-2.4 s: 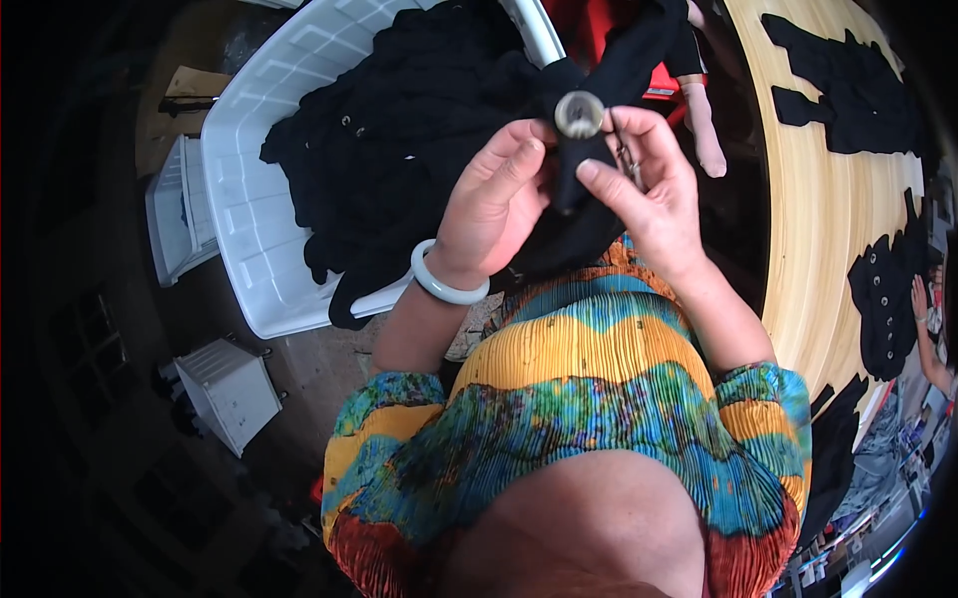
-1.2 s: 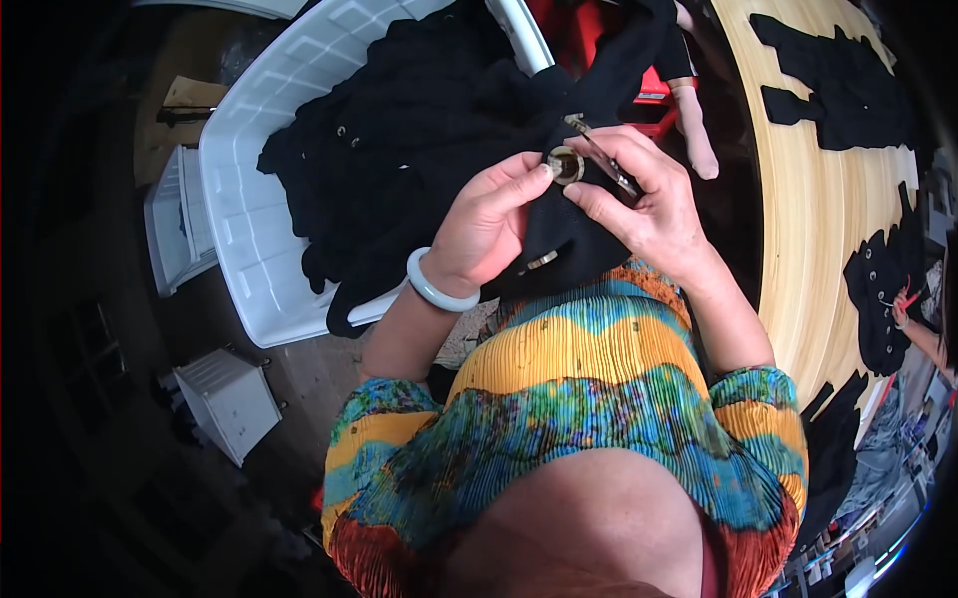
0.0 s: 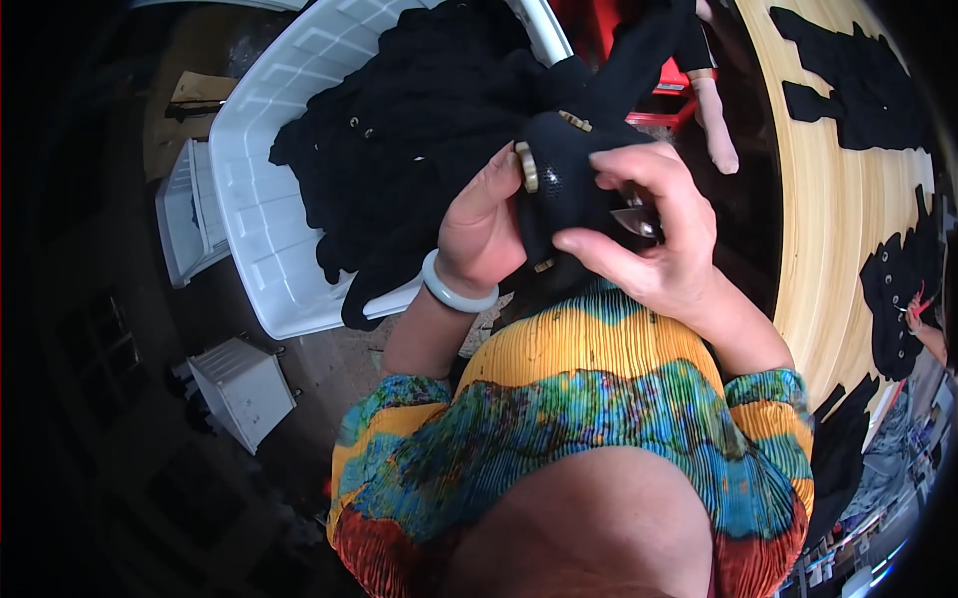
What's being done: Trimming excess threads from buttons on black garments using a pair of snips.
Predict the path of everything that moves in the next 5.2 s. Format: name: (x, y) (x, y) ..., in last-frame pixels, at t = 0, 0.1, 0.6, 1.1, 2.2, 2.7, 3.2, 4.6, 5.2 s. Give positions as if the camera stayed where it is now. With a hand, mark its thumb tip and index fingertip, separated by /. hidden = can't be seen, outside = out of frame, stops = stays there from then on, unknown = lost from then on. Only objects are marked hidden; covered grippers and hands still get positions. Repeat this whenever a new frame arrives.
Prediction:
metal thread snips: (636, 214) (593, 196) (595, 207) (676, 200) (604, 224) (608, 227) (624, 195) (672, 181) (717, 194)
black buttoned knit garment: (576, 172) (572, 157) (585, 172) (588, 191) (589, 171) (594, 174) (579, 159) (588, 182) (616, 185)
left hand: (509, 156)/(559, 131) (511, 150)/(560, 130) (545, 191)/(567, 180) (533, 203)/(561, 155) (536, 221)/(546, 163) (534, 208)/(561, 158) (507, 74)/(537, 62) (532, 159)/(578, 135) (575, 202)/(609, 169)
right hand: (575, 224)/(597, 162) (577, 206)/(576, 157) (600, 202)/(587, 178) (643, 219)/(658, 160) (590, 242)/(612, 203) (602, 248)/(620, 206) (575, 211)/(616, 153) (613, 186)/(610, 124) (685, 168)/(682, 145)

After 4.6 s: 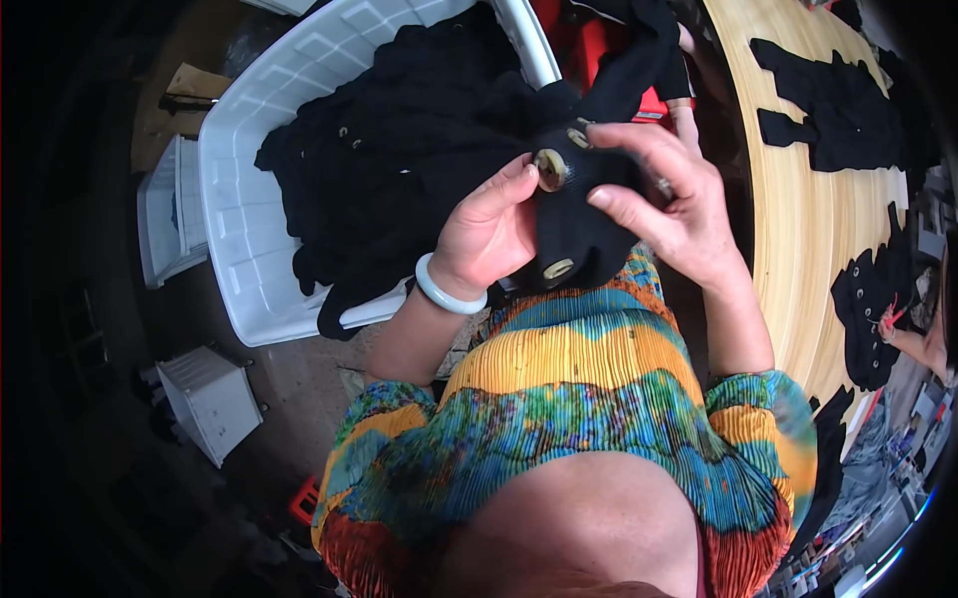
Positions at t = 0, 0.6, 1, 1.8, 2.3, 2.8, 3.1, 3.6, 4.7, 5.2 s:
metal thread snips: (659, 185) (699, 198) (638, 238) (611, 218) (616, 212) (620, 208) (661, 157) (668, 167) (667, 248) (614, 223)
black buttoned knit garment: (581, 187) (608, 189) (597, 176) (591, 171) (589, 178) (572, 170) (593, 187) (593, 187) (597, 176) (588, 166)
left hand: (531, 163)/(574, 144) (570, 201)/(602, 174) (541, 205)/(558, 151) (542, 215)/(554, 164) (548, 196)/(573, 149) (516, 104)/(548, 94) (529, 134)/(574, 144) (523, 181)/(562, 165) (529, 194)/(546, 163) (530, 195)/(545, 151)
right hand: (605, 189)/(606, 133) (671, 176)/(669, 153) (630, 266)/(639, 216) (602, 241)/(615, 206) (637, 189)/(639, 172) (582, 212)/(608, 163) (617, 175)/(635, 135) (624, 185)/(632, 139) (630, 275)/(655, 197) (602, 249)/(615, 214)

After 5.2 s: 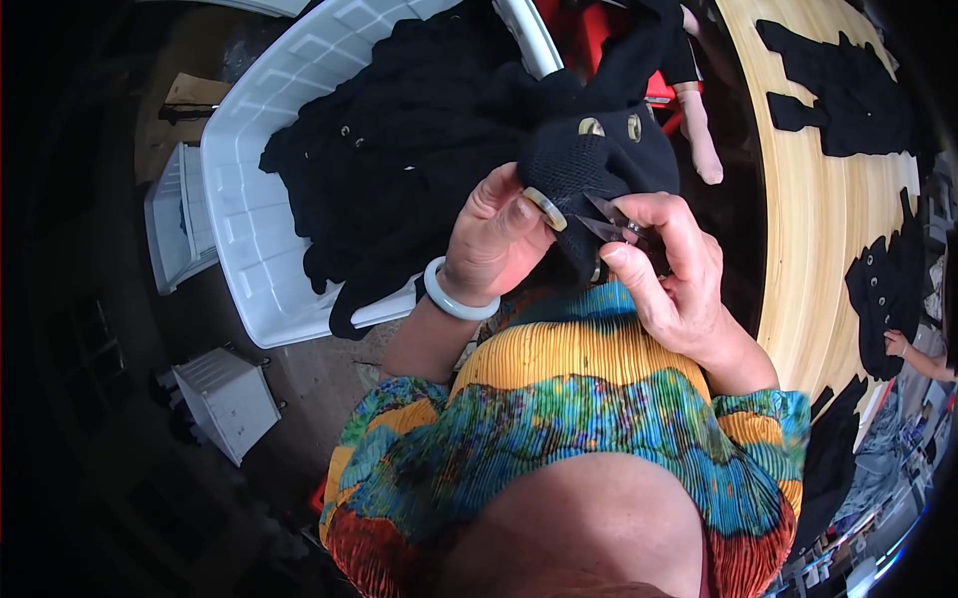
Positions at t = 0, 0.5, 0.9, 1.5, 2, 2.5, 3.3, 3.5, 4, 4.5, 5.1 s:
metal thread snips: (617, 226) (607, 220) (607, 209) (602, 210) (617, 212) (638, 171) (642, 143) (656, 203) (609, 215) (695, 237) (613, 212)
black buttoned knit garment: (587, 167) (589, 164) (590, 156) (594, 158) (569, 177) (574, 181) (582, 197) (577, 197) (590, 169) (588, 184) (588, 171)
left hand: (528, 201)/(541, 153) (529, 196)/(541, 150) (533, 191)/(549, 156) (539, 188)/(554, 160) (500, 128)/(558, 119) (510, 132)/(554, 122) (524, 180)/(559, 172) (519, 172)/(558, 165) (548, 195)/(565, 195) (527, 207)/(542, 183) (552, 201)/(571, 199)
right hand: (605, 253)/(617, 215) (595, 246)/(613, 210) (597, 233)/(615, 197) (596, 228)/(610, 208) (584, 230)/(616, 159) (599, 180)/(624, 133) (598, 156)/(605, 122) (597, 203)/(604, 159) (615, 220)/(607, 200) (636, 235)/(660, 180) (630, 214)/(627, 188)

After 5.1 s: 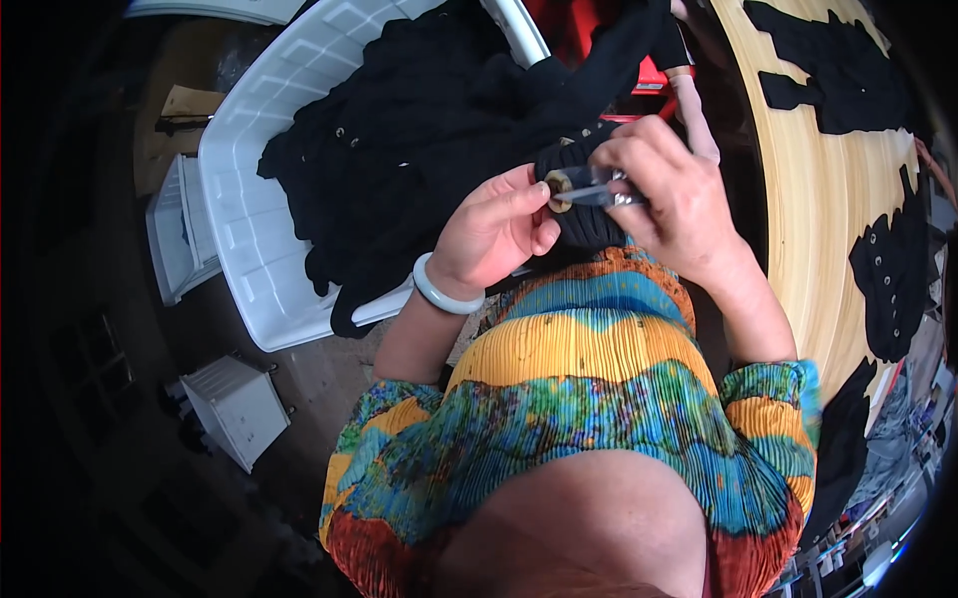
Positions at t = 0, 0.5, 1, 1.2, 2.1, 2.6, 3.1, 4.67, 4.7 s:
metal thread snips: (599, 188) (598, 221) (675, 237) (617, 235) (602, 209) (597, 198) (594, 198) (698, 139) (696, 137)
left hand: (537, 182)/(557, 178) (542, 186)/(561, 185) (530, 185)/(546, 168) (528, 181)/(543, 158) (526, 196)/(536, 166) (525, 191)/(535, 161) (530, 194)/(540, 165) (587, 252)/(582, 234) (604, 266)/(596, 245)
right hand: (617, 190)/(611, 163) (618, 215)/(603, 188) (642, 258)/(657, 192) (608, 263)/(618, 221) (593, 233)/(602, 202) (586, 223)/(600, 191) (586, 219)/(592, 204) (662, 132)/(663, 139) (664, 125)/(665, 132)

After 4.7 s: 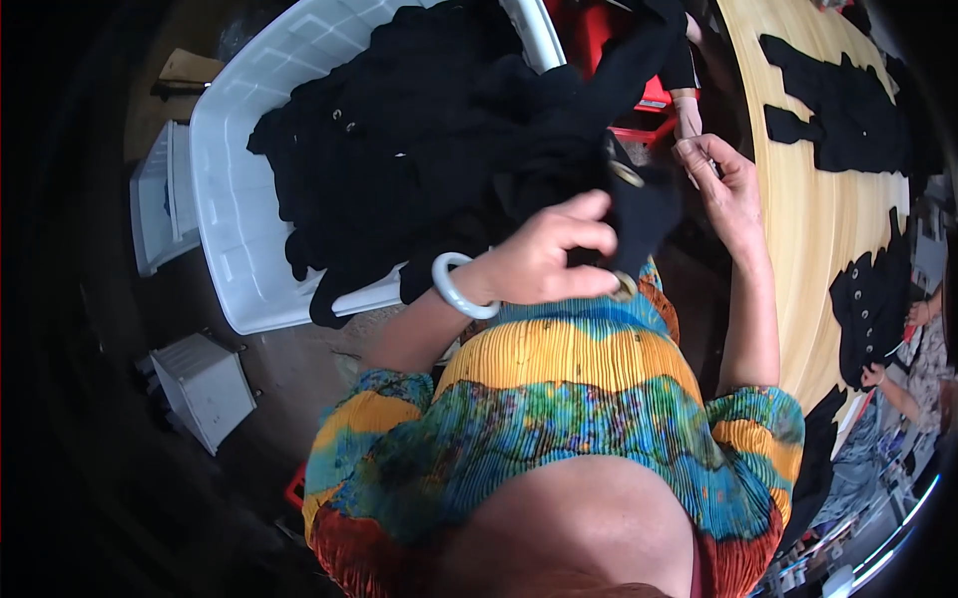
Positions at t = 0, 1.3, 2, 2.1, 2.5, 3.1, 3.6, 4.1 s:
metal thread snips: (704, 164) (612, 159) (794, 69) (821, 70) (925, 247) hidden hidden hidden
black buttoned knit garment: (587, 164) (562, 180) (620, 108) (609, 101) (452, 125) (921, 288) (921, 222) (851, 121)
left hand: (604, 282)/(598, 260) (529, 168)/(524, 145) (503, 129)/(497, 108) (448, 99)/(448, 77) unknown
right hand: (675, 150)/(673, 156) (603, 173)/(597, 151) (785, 64)/(801, 51) (798, 66)/(808, 45) (918, 269)/(938, 202) unknown

